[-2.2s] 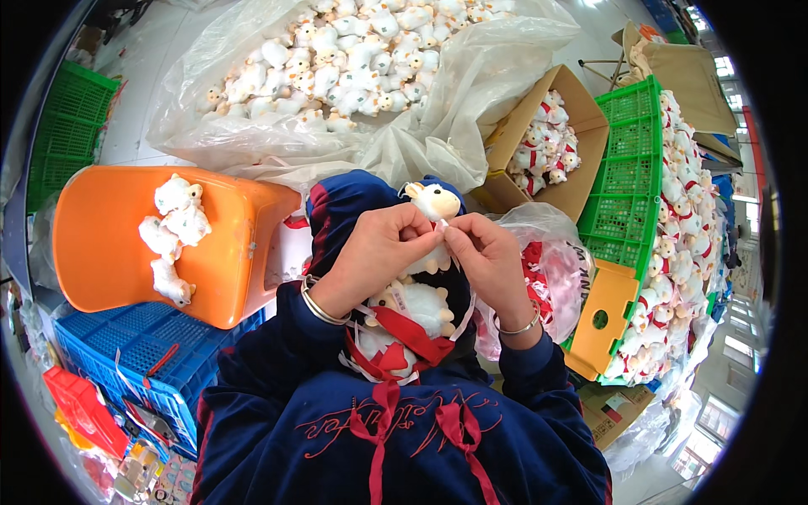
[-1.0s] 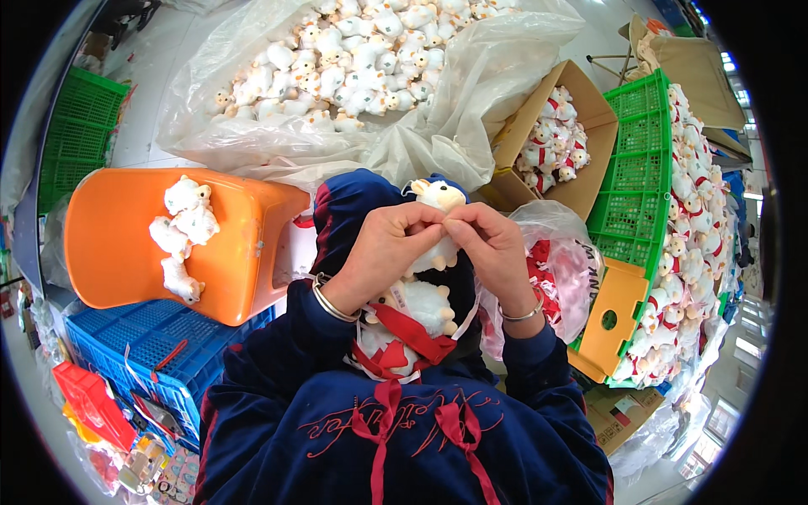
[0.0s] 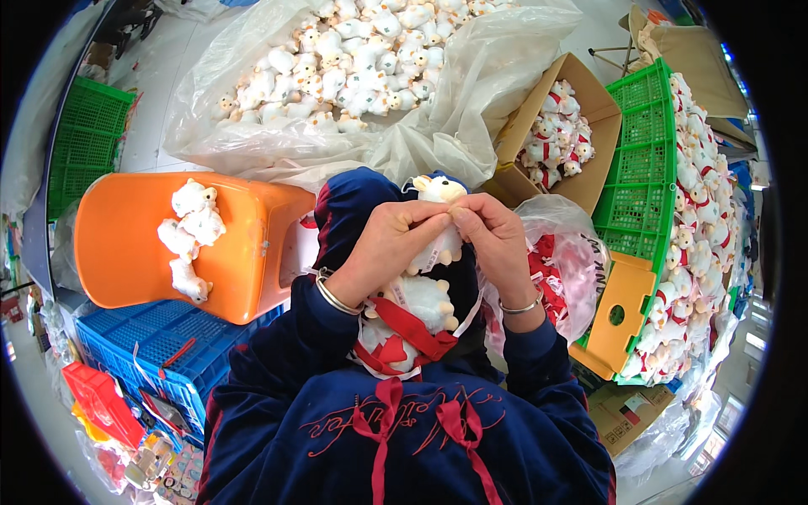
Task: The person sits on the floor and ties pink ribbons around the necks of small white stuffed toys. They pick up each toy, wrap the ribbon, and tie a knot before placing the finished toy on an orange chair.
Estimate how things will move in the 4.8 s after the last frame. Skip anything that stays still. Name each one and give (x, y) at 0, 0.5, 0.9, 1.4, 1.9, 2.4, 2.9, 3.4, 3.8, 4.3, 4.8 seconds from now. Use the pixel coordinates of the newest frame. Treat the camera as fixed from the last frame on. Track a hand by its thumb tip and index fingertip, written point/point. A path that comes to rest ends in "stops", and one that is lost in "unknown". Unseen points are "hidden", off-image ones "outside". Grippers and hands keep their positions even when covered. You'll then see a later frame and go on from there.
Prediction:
pink ribbon: (449, 213) (457, 220) (451, 218) (449, 218) (448, 221) (451, 215) (456, 230) (448, 222) stops
left hand: (447, 221)/(452, 214) (447, 224)/(448, 220) (440, 225)/(440, 220) (441, 221)/(440, 220) (439, 224)/(438, 220) (444, 220)/(442, 220) (446, 234)/(446, 230) (445, 226)/(439, 227) (439, 226)/(436, 225) (437, 223)/(433, 224) (433, 224)/(430, 225)
right hand: (459, 213)/(450, 215) (467, 213)/(459, 212) (466, 218)/(465, 220) (454, 248)/(454, 243) (446, 250)/(449, 248) (452, 221)/(452, 214) (457, 213)/(454, 219) (450, 220)/(451, 214) (451, 228)/(451, 227) stops

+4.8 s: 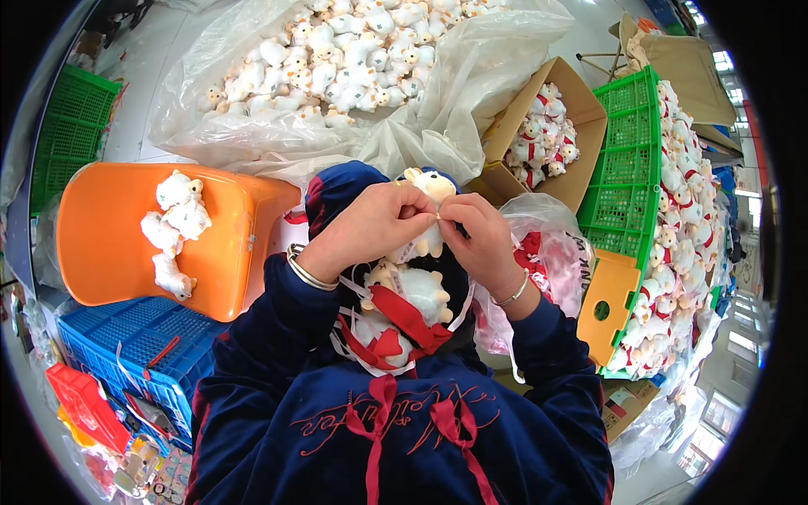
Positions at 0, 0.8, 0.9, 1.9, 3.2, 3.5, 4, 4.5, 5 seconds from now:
left hand: (427, 218)/(423, 219) (427, 224)/(424, 220) (427, 225)/(423, 220) (422, 225)/(419, 220) (419, 227)/(418, 223) (430, 225)/(433, 218) (434, 236)/(440, 219) (434, 229)/(436, 223) (433, 233)/(435, 227)
right hand: (442, 221)/(446, 215) (440, 226)/(444, 219) (440, 228)/(444, 220) (438, 230)/(442, 222) (441, 235)/(444, 226) (442, 237)/(445, 228) (443, 232)/(445, 228) (460, 220)/(454, 221) (449, 216)/(447, 216)

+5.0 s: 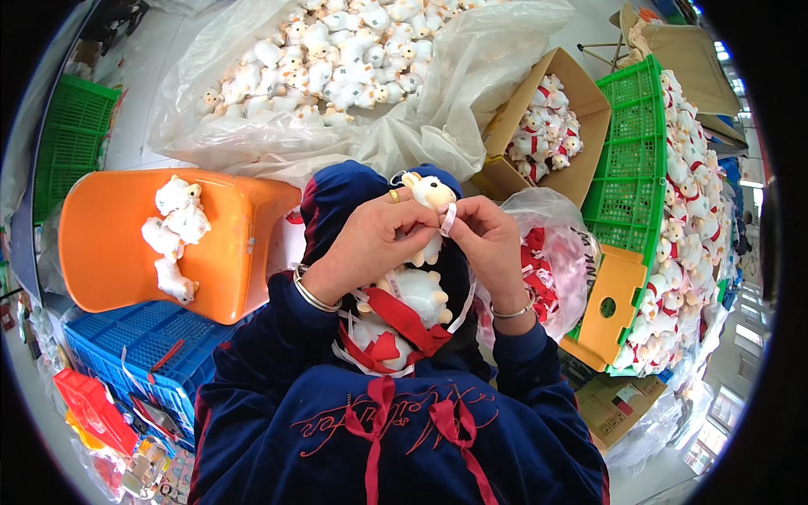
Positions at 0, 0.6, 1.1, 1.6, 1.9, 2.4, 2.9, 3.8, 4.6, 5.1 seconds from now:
pink ribbon: (448, 221) (442, 223) (440, 229) (438, 227) (441, 227) (442, 236) (430, 227) (433, 232) (438, 228) (439, 227)
right hand: (446, 215)/(445, 215) (442, 229)/(447, 209) (442, 233)/(436, 219) (442, 229)/(435, 218) (447, 220)/(447, 220) (449, 221)/(449, 223) (438, 228)/(440, 225) (439, 239)/(439, 231) stops

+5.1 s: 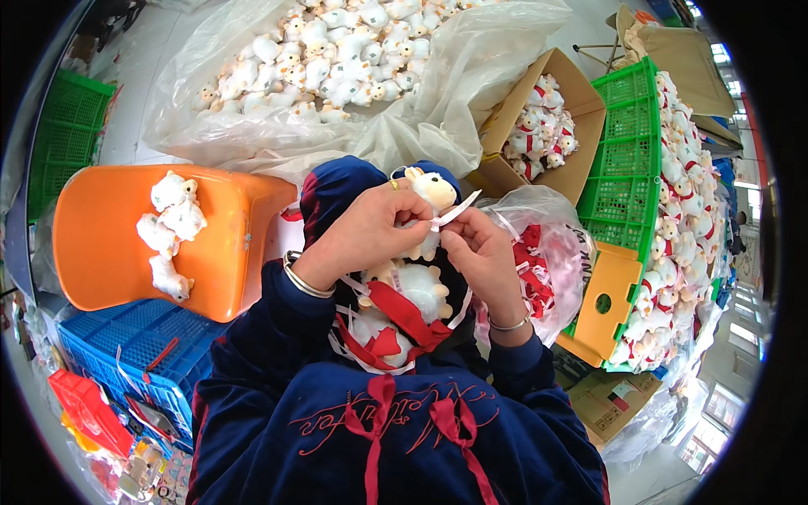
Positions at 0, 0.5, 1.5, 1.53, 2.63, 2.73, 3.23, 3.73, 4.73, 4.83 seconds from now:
left hand: (424, 228)/(421, 227) (425, 228)/(425, 228) (423, 224)/(422, 224) (423, 224)/(422, 224) (423, 223)/(423, 217) (421, 224)/(421, 216) (418, 227)/(414, 220) (413, 232)/(404, 224) (417, 226)/(407, 211) (419, 223)/(407, 213)
right hand: (443, 232)/(438, 222) (435, 229)/(432, 226) (436, 233)/(443, 226) (435, 231)/(443, 225) (432, 227)/(440, 219) (433, 227)/(440, 219) (436, 231)/(443, 222) (436, 238)/(443, 226) (439, 218)/(438, 219) (441, 216)/(439, 218)

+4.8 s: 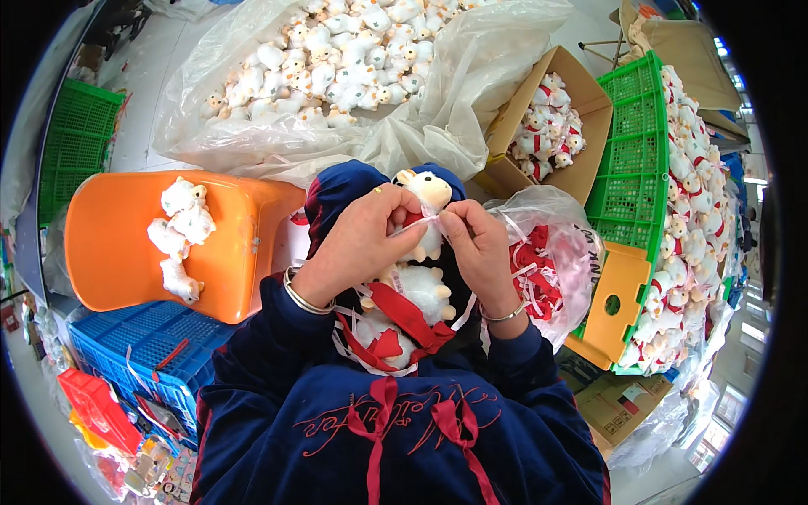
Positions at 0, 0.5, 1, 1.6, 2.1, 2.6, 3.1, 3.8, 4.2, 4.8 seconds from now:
white plush lamb with red cape: (423, 216) (423, 216) (426, 219) (427, 218) (417, 222) (413, 226) (410, 228) (408, 224) stops
pink ribbon: (428, 218) (433, 220) (431, 223) (433, 222) (426, 227) (412, 233) (411, 235) (409, 231) (407, 232) (412, 226)
left hand: (420, 226)/(409, 215) (413, 215)/(403, 217) (424, 233)/(407, 221) (424, 218)/(409, 222) (416, 226)/(393, 221) (406, 238)/(386, 232) (369, 231)/(382, 233) (369, 246)/(379, 243) (382, 236)/(382, 240) (400, 233)/(389, 234)
right hand: (442, 218)/(441, 220) (452, 211)/(441, 219) (451, 221)/(454, 224) (444, 212)/(444, 224) (440, 218)/(432, 227) (431, 233)/(428, 232) (432, 232)/(432, 237) (430, 221)/(429, 228) stops

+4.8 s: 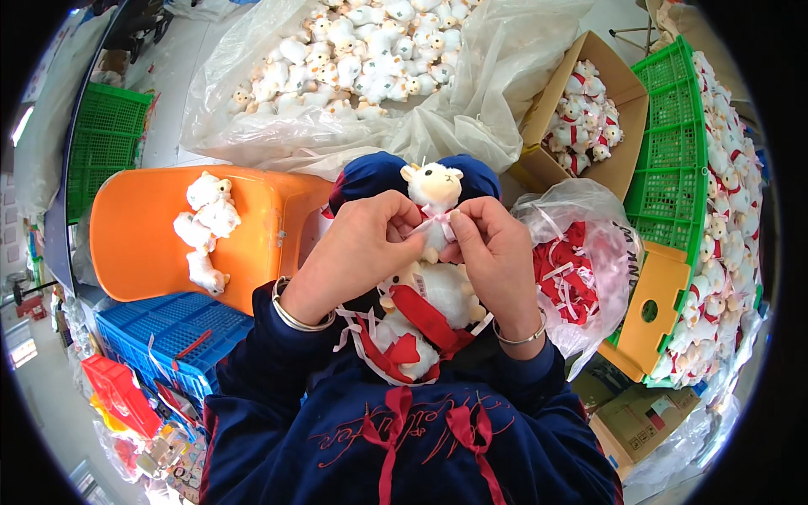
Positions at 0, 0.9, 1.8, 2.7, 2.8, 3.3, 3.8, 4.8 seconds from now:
left hand: (424, 227)/(412, 228) (399, 217)/(403, 229) (425, 211)/(415, 215) (428, 231)/(407, 236) (426, 234)/(407, 231) (433, 265)/(417, 209) (426, 251)/(410, 227) (418, 251)/(412, 206)
right hand: (454, 217)/(453, 221) (477, 209)/(471, 219) (447, 213)/(448, 222) (465, 209)/(455, 228) (487, 200)/(467, 217) (459, 235)/(453, 220) (442, 232)/(448, 204) (432, 248)/(439, 189)

